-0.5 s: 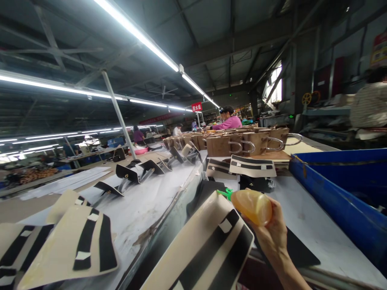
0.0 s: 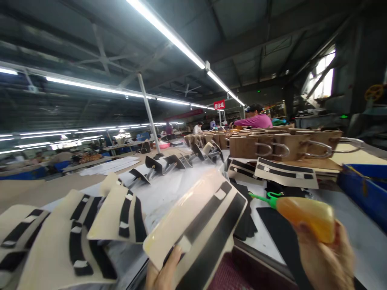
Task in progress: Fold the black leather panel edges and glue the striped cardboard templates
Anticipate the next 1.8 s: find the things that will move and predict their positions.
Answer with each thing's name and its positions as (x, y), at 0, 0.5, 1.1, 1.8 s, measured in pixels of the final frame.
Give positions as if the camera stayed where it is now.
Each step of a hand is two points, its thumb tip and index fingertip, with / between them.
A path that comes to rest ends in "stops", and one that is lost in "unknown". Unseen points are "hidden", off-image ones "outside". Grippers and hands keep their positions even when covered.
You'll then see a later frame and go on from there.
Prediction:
yellow glue bottle with green nozzle: (303, 210) (316, 208) (326, 196) (299, 174)
cream panel with black stripes: (197, 226) (157, 198) (165, 192) (165, 192)
cream panel with black stripes: (286, 173) (286, 173) (286, 173) (273, 170)
left hand: (171, 250)/(173, 239) (168, 201)/(151, 195) (185, 217)/(165, 209) (203, 223)/(197, 210)

